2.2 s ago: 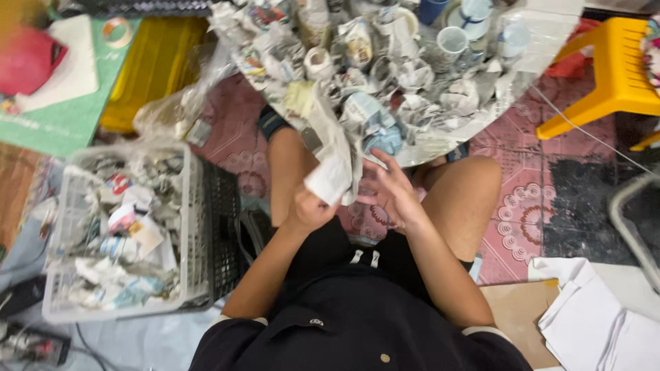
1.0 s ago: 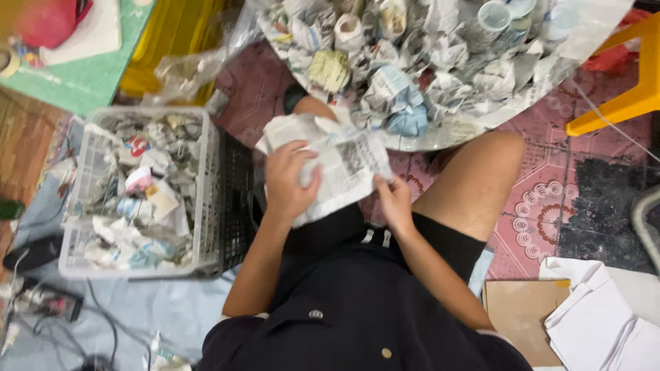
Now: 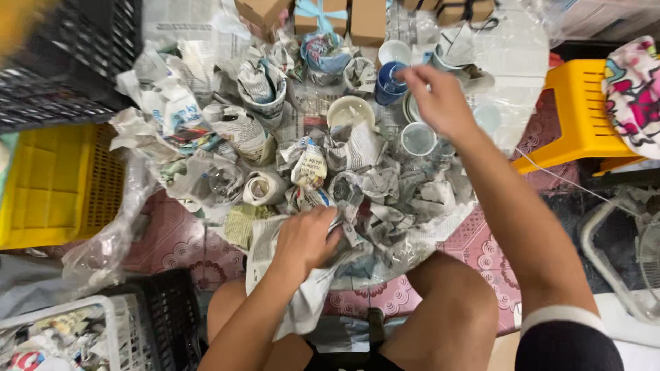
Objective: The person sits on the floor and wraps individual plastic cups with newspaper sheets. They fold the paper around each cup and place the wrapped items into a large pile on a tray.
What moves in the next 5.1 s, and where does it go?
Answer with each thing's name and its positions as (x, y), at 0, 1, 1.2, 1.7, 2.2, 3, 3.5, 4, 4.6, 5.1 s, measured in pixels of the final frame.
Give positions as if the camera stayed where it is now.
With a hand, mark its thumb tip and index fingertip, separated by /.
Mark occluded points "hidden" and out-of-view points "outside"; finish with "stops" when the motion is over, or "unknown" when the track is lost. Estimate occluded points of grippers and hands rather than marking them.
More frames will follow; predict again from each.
printed newspaper sheet: (294, 270) (288, 247) (280, 247) (250, 290) outside (306, 348) (290, 335) (279, 328) (280, 333) (292, 365)
small tan cup with white inside: (394, 54) outside outside (360, 200) (316, 320) (336, 304) (348, 295) (322, 350) (281, 360) (285, 352)
left hand: (339, 231)/(332, 218) (337, 227)/(333, 207) (335, 226)/(330, 207) (319, 267)/(311, 249) (289, 325)/(285, 320) outside/(252, 323) (291, 349)/(287, 337) (331, 364)/(326, 344) (231, 305)/(228, 291) outside/(247, 364)
right hand: (412, 76)/(402, 79) (385, 19)/(390, 41) (393, 0)/(392, 6) (371, 223)/(357, 223) (297, 360)/(313, 330) (362, 311)/(359, 302) (349, 310)/(351, 301) (330, 365)/(327, 346) outside outside

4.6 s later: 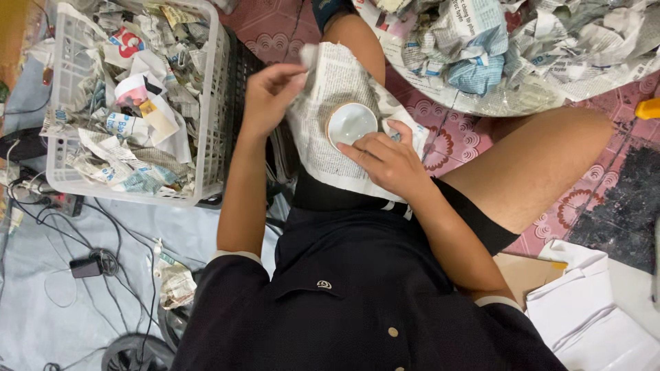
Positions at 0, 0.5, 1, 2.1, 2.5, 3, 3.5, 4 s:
printed newspaper sheet: (345, 118) (361, 136) (363, 145) (335, 167) (352, 165) (330, 157) (336, 147) (343, 137)
small tan cup with white inside: (352, 126) (355, 122) (346, 134) (341, 140) (339, 143) hidden hidden hidden
left hand: (299, 80)/(297, 68) (336, 146)/(331, 98) (344, 166)/(346, 142) (340, 127)/(358, 110) (331, 123)/(345, 114) (330, 134)/(340, 110) (312, 166)/(327, 156) (336, 141)/(336, 124)
right hand: (363, 155)/(340, 147) (359, 159)/(344, 152) (383, 153)/(393, 109) (346, 182)/(349, 143) (382, 171)/(378, 162) (347, 196)/(343, 149) (360, 163)/(353, 144) (349, 165)/(345, 151)

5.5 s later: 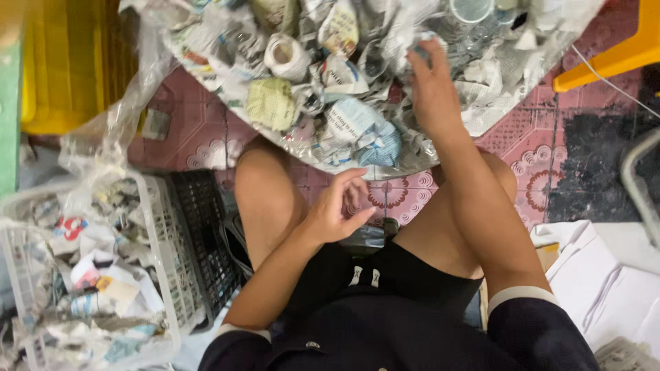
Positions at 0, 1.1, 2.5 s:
left hand: (372, 211)/(362, 169) (130, 297)/(115, 292) (159, 287)/(140, 282)
right hand: (416, 82)/(412, 58) (242, 329)/(227, 323) (239, 328)/(215, 328)

